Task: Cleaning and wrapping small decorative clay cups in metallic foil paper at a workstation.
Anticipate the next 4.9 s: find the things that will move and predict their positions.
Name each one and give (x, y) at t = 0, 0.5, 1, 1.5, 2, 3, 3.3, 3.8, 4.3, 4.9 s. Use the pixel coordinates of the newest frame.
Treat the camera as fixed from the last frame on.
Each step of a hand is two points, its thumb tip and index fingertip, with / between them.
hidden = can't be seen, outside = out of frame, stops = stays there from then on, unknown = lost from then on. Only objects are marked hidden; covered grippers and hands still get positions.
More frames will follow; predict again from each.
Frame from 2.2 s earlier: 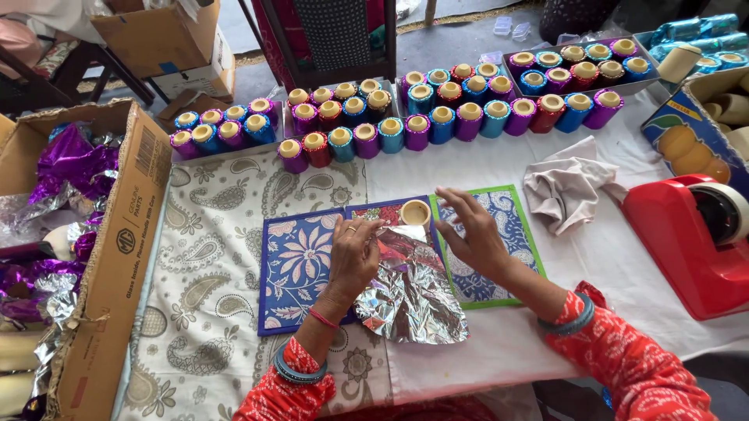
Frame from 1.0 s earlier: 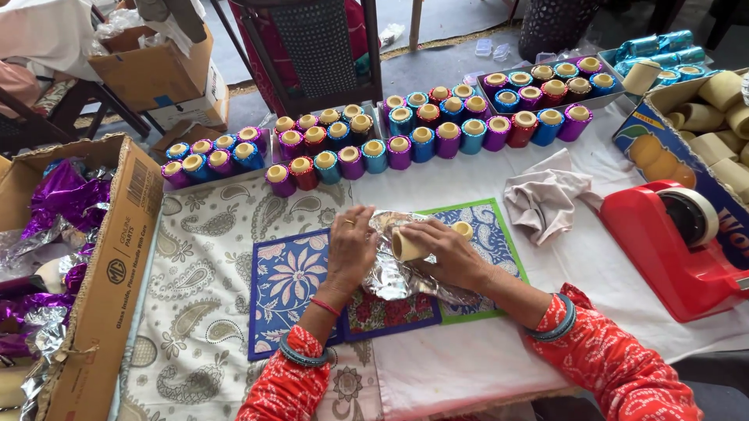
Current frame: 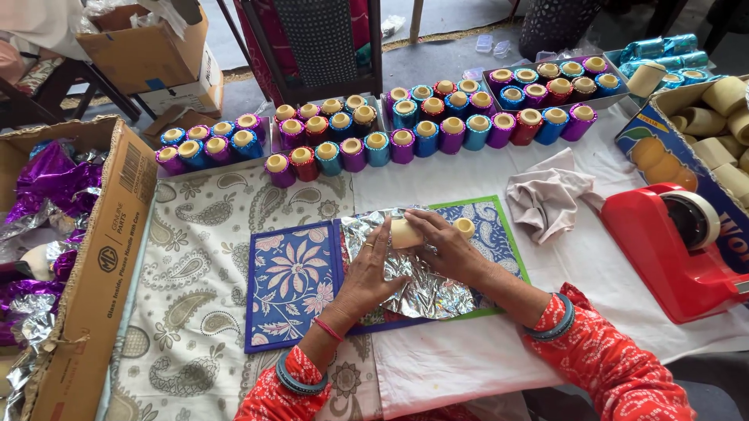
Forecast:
purple and silver foil sheet: (415, 269) (413, 267) (411, 266) (412, 265) (411, 266) (400, 262) (408, 269) (409, 269) (409, 270) (406, 259)
left hand: (411, 282)/(386, 215) (408, 282)/(394, 220) (408, 283)/(397, 221) (409, 283)/(396, 221) (405, 281)/(397, 224) (402, 262)/(399, 224) (404, 264)/(398, 226) (404, 262)/(401, 231) (402, 260)/(399, 234) (398, 259)/(400, 241)
right hand: (414, 251)/(406, 214) (413, 244)/(411, 209) (429, 223)/(430, 199) (438, 215)/(440, 196) (437, 233)/(432, 216) (404, 319)/(412, 310) (429, 231)/(431, 220) (414, 215)/(415, 206) (415, 219)/(416, 211) (413, 227)/(406, 222)

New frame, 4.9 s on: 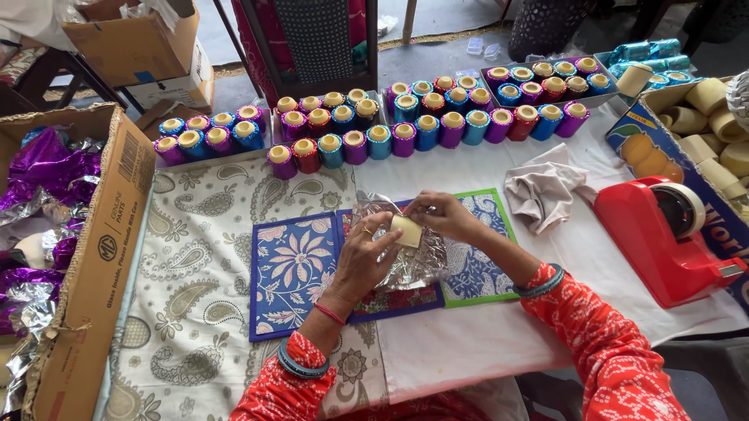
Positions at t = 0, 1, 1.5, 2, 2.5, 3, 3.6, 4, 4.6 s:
small beige clay cup: (406, 232) (402, 233) (394, 241) (403, 230) (405, 221) (398, 222) (390, 224) (408, 251) (397, 215)
purple and silver foil sheet: (406, 248) (403, 259) (405, 266) (406, 264) (402, 251) (411, 226) (401, 232) (410, 258) (374, 226)
left hand: (399, 248)/(401, 230) (385, 235)/(387, 223) (375, 243)/(378, 191) (387, 238)/(387, 216) (405, 252)/(390, 230) (381, 235)/(379, 226) (399, 250)/(376, 211) (389, 261)/(391, 225) (404, 253)/(392, 238)
right hand: (412, 217)/(406, 213) (409, 245)/(401, 221) (407, 249)/(405, 237) (409, 249)/(398, 214) (406, 241)/(402, 203) (413, 237)/(406, 215) (410, 242)/(403, 223) (421, 240)/(406, 205) (402, 236)/(408, 208)

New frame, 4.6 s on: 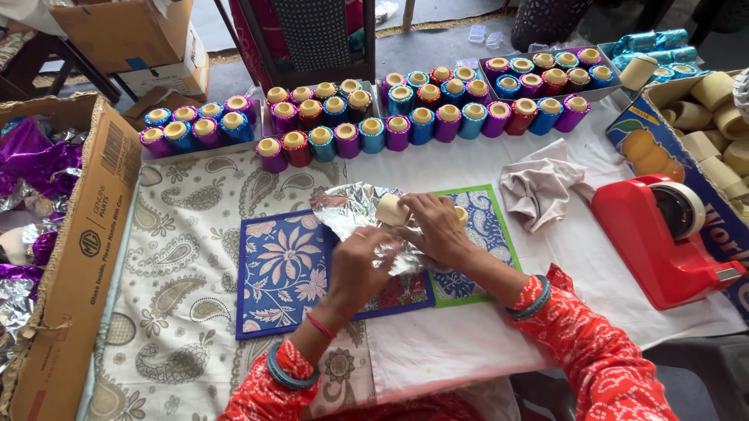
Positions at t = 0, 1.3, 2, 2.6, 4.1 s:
small beige clay cup: (392, 210) (396, 213) (398, 214) (399, 223) (399, 228)
purple and silver foil sheet: (367, 222) (407, 235) (410, 240) (407, 243) (402, 243)
left hand: (397, 249)/(386, 234) (398, 241)/(375, 195) (392, 238)/(395, 206) (394, 239)/(395, 218) (392, 240)/(395, 217)
right hand: (397, 232)/(403, 203) (407, 229)/(401, 198) (400, 191)/(397, 171) (409, 211)/(408, 205) (409, 217)/(407, 206)

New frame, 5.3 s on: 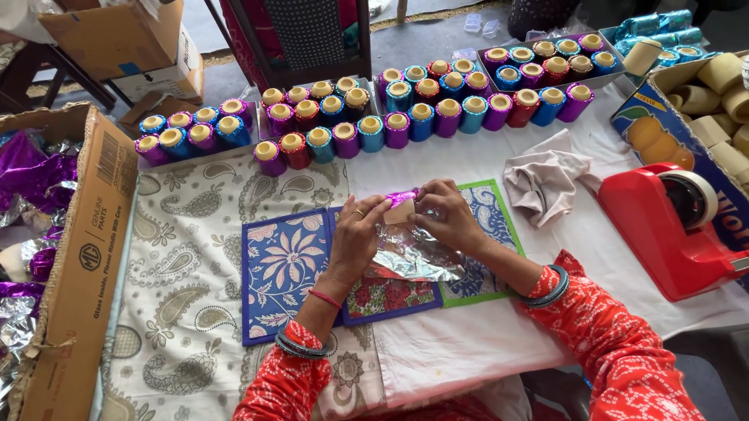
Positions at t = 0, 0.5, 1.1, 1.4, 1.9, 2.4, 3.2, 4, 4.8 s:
purple and silver foil sheet: (410, 240) (403, 240) (405, 238) (405, 238) (404, 233) (411, 237) (408, 232) (402, 234) (397, 230)
left hand: (376, 220)/(389, 200) (366, 217)/(379, 196) (370, 212)/(373, 204) (373, 212)/(375, 204) (380, 200)/(379, 194) (394, 224)/(396, 215) (386, 231)/(392, 206) (390, 229)/(390, 195) (387, 228)/(385, 196)
right hand: (411, 220)/(421, 212) (406, 227)/(401, 200) (413, 227)/(399, 200) (410, 222)/(399, 199) (408, 219)/(398, 195) (410, 219)/(404, 179) (414, 193)/(413, 180) (402, 222)/(396, 196) (398, 228)/(394, 196)

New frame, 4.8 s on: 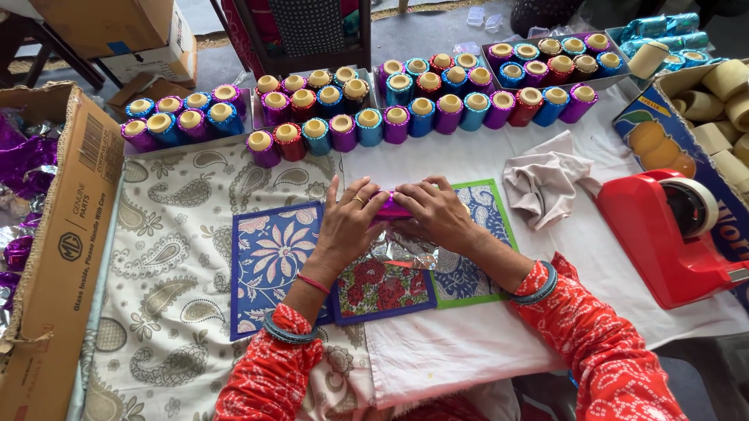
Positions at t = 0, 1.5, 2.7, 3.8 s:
purple and silver foil sheet: (396, 229) (389, 225) (387, 238) (393, 204)
left hand: (386, 226)/(385, 193) (382, 228)/(383, 202) (372, 250)/(370, 236) (379, 210)/(396, 194)
right hand: (397, 227)/(394, 194) (392, 237)/(389, 214) (385, 259)/(381, 220) (418, 205)/(396, 193)

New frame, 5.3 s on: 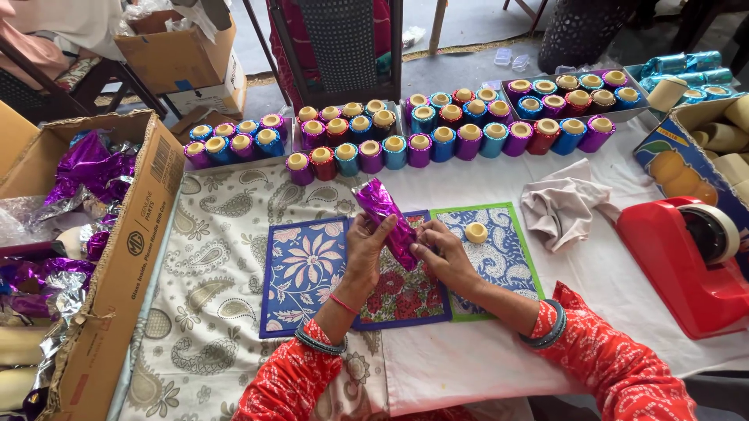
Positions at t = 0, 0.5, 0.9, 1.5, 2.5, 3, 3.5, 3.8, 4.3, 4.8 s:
purple and silver foil sheet: (387, 222) (407, 230) (418, 231) (416, 241) (416, 243) (409, 239) (408, 238) (409, 240) (412, 242) (416, 248)
left hand: (390, 219)/(380, 210) (423, 241)/(400, 217) (432, 250)/(410, 222) (432, 257)/(413, 224) (433, 260)/(420, 233) (424, 252)/(410, 225) (424, 249)/(409, 217) (420, 251)/(410, 218) (426, 251)/(410, 217) (427, 255)/(417, 222)
right hand: (413, 247)/(420, 249) (419, 245)/(436, 209) (421, 242)/(427, 220) (425, 249)/(422, 233) (424, 237)/(432, 225) (422, 248)/(418, 237) (419, 249)/(414, 231) (413, 256)/(410, 234) (429, 240)/(421, 223) (421, 247)/(414, 233)

